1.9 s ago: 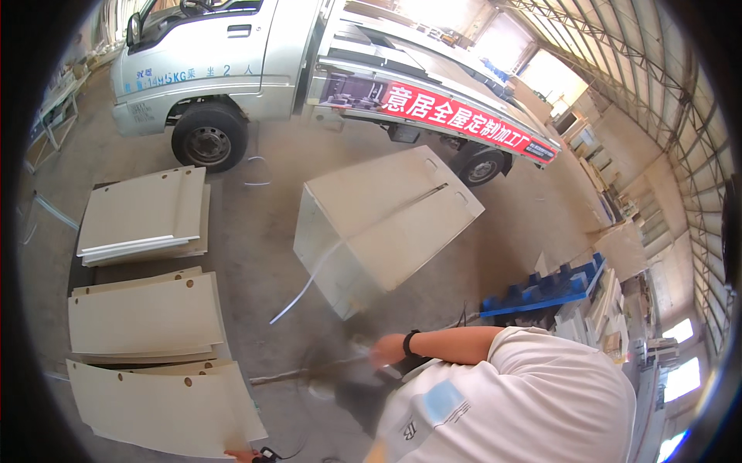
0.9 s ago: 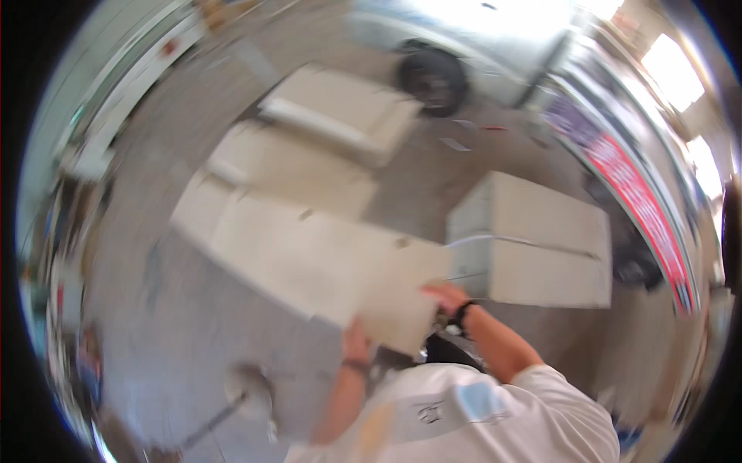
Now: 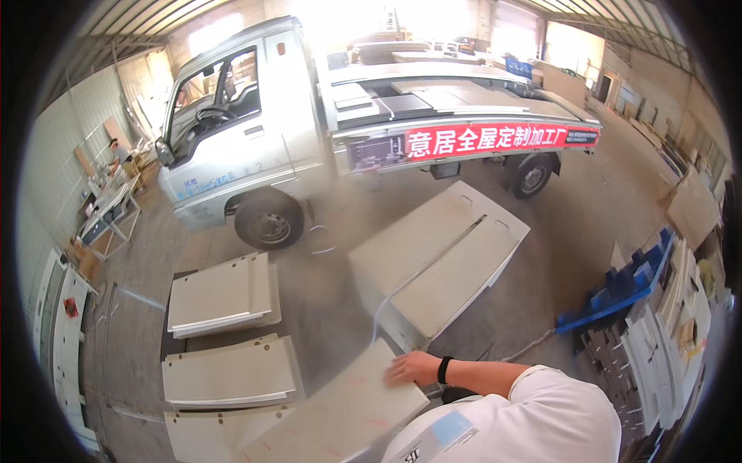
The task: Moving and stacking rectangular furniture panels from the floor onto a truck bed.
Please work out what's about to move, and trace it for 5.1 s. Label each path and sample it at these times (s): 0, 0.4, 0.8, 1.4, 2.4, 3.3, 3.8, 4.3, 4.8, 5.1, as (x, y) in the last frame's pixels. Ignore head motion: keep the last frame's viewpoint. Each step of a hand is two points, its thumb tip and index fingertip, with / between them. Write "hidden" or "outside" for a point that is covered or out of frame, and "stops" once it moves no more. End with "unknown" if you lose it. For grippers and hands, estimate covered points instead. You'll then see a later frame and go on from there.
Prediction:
cream panel with orange-printed film: (330, 417) (378, 386) (443, 314) (478, 272) (467, 246) stops
cream panel with hinge holes: (211, 434) (211, 434) (211, 434) (211, 434) (211, 434) (238, 448) (291, 425) (364, 365) (484, 266) (498, 242)
left hand: outside (360, 429)/(366, 428) (419, 341)/(411, 328) (473, 331)/(473, 331) (367, 452)/(371, 452) (327, 453)/(331, 452) (363, 431)/(371, 421) (323, 433)/(326, 430) (419, 330)/(416, 327) (449, 285)/(446, 284)
right hand: (406, 375)/(387, 378) (490, 336)/(480, 331) (550, 351)/(545, 353) (533, 340)/(531, 343) (477, 346)/(486, 346) (424, 387)/(427, 383) (404, 375)/(409, 381) (469, 344)/(471, 355) (545, 330)/(540, 336) (550, 329)/(547, 336)

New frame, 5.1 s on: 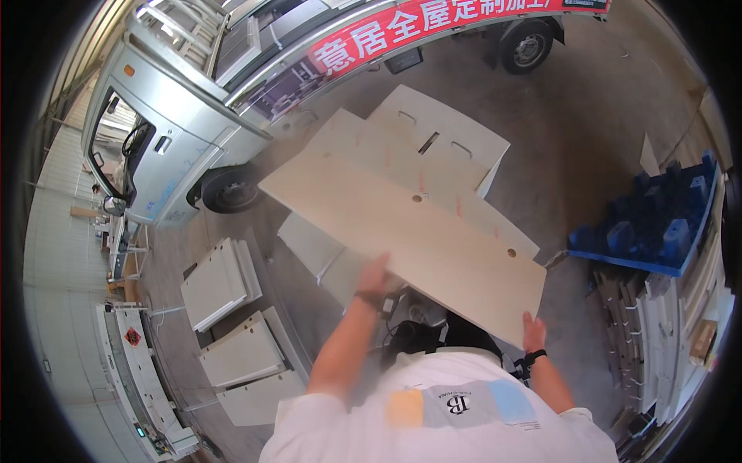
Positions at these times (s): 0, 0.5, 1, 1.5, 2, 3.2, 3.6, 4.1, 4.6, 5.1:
cream panel with hinge holes: (400, 237) (411, 212) (408, 205) (427, 208) (452, 209) (426, 171) (426, 171) (426, 171) (426, 171) (448, 193)
white plastic strap: (328, 266) (328, 266) (328, 266) (328, 266) (328, 266) (361, 230) (389, 201) (381, 188) (368, 161) (413, 158)
left hand: (385, 255)/(384, 250) (386, 242)/(377, 234) (385, 227)/(370, 214) (406, 234)/(399, 229) (424, 239)/(416, 233) (322, 235)/(323, 227) (295, 262)/(293, 257) (295, 252)/(295, 250) (327, 245)/(320, 242) (367, 226)/(362, 218)
right hand: (524, 311)/(524, 313) (517, 285)/(515, 291) (514, 276)/(515, 278) (536, 276)/(534, 281) (560, 278)/(553, 282) (373, 195)/(366, 193) (468, 120)/(469, 120) (454, 116)/(451, 113) (455, 137)/(457, 132) (553, 256)/(563, 256)

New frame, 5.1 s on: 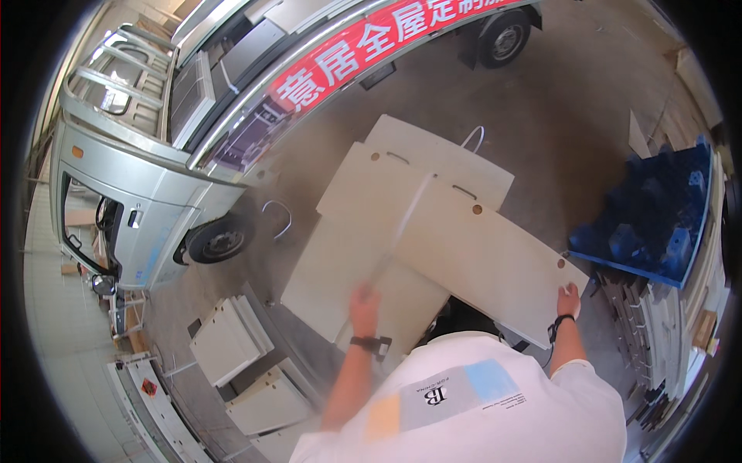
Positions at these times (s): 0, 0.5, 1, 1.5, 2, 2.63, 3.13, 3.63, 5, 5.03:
cream panel with hinge holes: (452, 237) (450, 238) (450, 238) (449, 239) (433, 236) (387, 199) (386, 205) stops
white plastic strap: hidden hidden hidden hidden hidden (346, 332) (342, 342) (297, 240) (394, 226) (394, 225)
left hand: (375, 291)/(367, 283) (394, 296)/(390, 289) (391, 311)/(388, 305) (386, 317)/(383, 310) (397, 319)/(395, 314) (377, 346)/(372, 342) (341, 335)/(343, 336) (350, 327)/(353, 315) (338, 327)/(322, 323) (341, 323)/(325, 320)
right hand: (561, 285)/(570, 281) (551, 307)/(553, 314) (555, 302)/(557, 316) (556, 303)/(558, 317) (539, 314)/(540, 316) (484, 264)/(487, 265) (490, 274)/(498, 260) (376, 290)/(365, 289) (457, 179)/(458, 174) (463, 182)/(465, 176)

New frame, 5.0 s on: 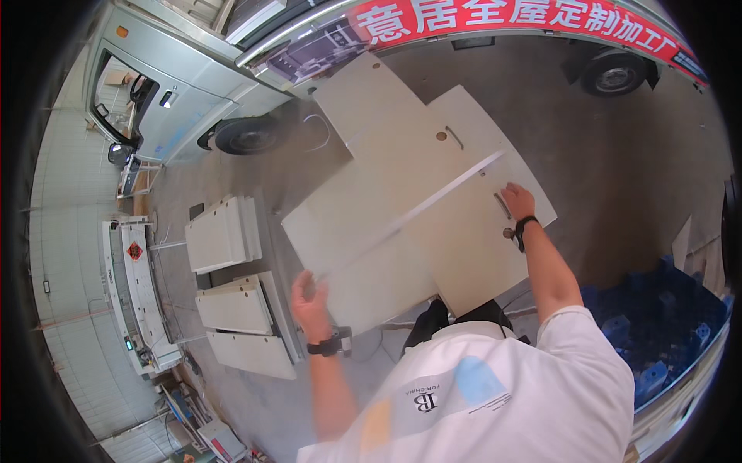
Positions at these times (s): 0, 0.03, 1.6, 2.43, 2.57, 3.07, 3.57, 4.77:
cream panel with hinge holes: (423, 179) (423, 179) (422, 179) (433, 204) (440, 221) (483, 268) (566, 227) hidden
white plastic strap: hidden hidden hidden (382, 133) (380, 155) (413, 205) (504, 175) hidden
white plastic strap: (417, 211) (418, 210) hidden hidden hidden (504, 289) (598, 246) hidden
left hand: (321, 282)/(307, 272) (325, 280)/(312, 270) (376, 317)/(375, 314) (377, 294)/(384, 288) (396, 268)/(399, 261) (405, 230)/(423, 226) (492, 246)/(497, 223) unknown
right hand: (503, 187)/(507, 181) (508, 194)/(513, 188) (481, 279)/(487, 282) (475, 300)/(476, 293) (489, 321)/(492, 313) (569, 374)/(558, 366) (646, 314)/(634, 320) unknown

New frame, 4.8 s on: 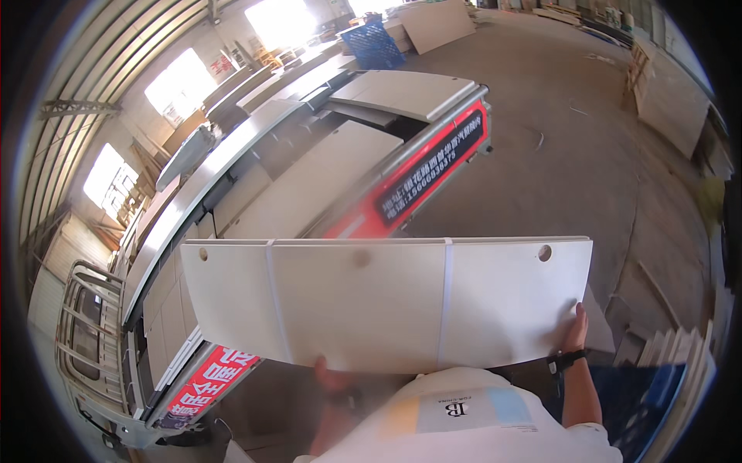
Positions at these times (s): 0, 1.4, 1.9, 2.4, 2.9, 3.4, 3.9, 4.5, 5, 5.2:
cream panel with orange-printed film: hidden (375, 124) (358, 118) (355, 116) (349, 118) (349, 118) hidden hidden hidden hidden
cream panel with hinge holes: (377, 303) (367, 114) (344, 110) (341, 110) (335, 111) (335, 111) (335, 111) hidden hidden hidden
white plastic strap: (276, 301) (315, 119) (319, 110) (313, 121) (309, 124) (309, 124) hidden hidden hidden hidden
white plastic strap: (446, 301) (373, 98) (361, 97) (360, 91) (354, 94) (354, 94) hidden hidden hidden hidden
left hand: (320, 358)/(336, 337) (341, 135)/(341, 136) (339, 126)/(330, 135) (328, 129)/(327, 132) (335, 124)/(334, 128) (408, 164)/(403, 166) (467, 307)/(460, 310) (526, 406)/(527, 404) outside outside
right hand: (581, 301)/(569, 301) (438, 80)/(439, 83) (413, 68)/(416, 66) (416, 80)/(418, 74) (419, 79)/(420, 75) (449, 72)/(453, 78) (429, 212)/(435, 212) (384, 360)/(390, 350) outside outside

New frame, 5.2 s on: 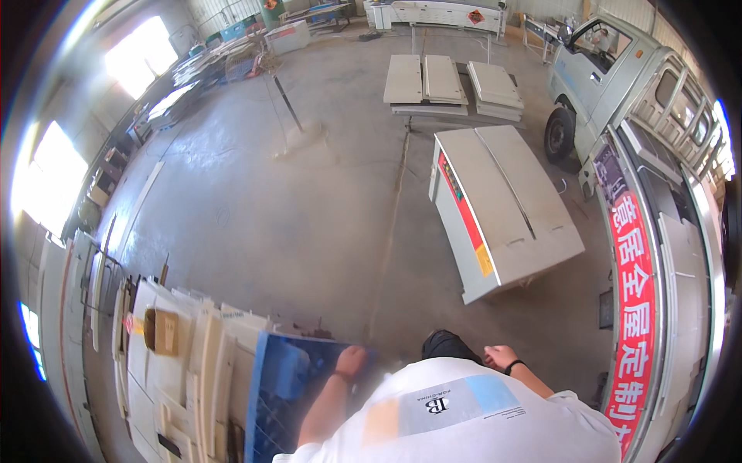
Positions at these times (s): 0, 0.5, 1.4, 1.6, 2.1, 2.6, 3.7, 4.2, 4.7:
wide cream panel with orange-printed film: (403, 79) (403, 79) (403, 79) (403, 79) (403, 79) (401, 76) (411, 59) (425, 66) (447, 102)
left hand: (361, 349)/(362, 349) (339, 280)/(339, 279) (357, 142)/(358, 144) (363, 131)/(365, 133) (375, 124)/(376, 123) (379, 114)/(377, 117) (399, 89)/(401, 93) (415, 85)/(422, 93) (446, 125)/(450, 133)
right hand: (486, 346)/(486, 355) (462, 251)/(462, 260) (436, 149)/(435, 155) (429, 130)/(429, 135) (418, 108)/(424, 110) (407, 106)/(416, 106) (405, 90)/(411, 90) (407, 95)/(414, 101) (374, 141)/(380, 158)

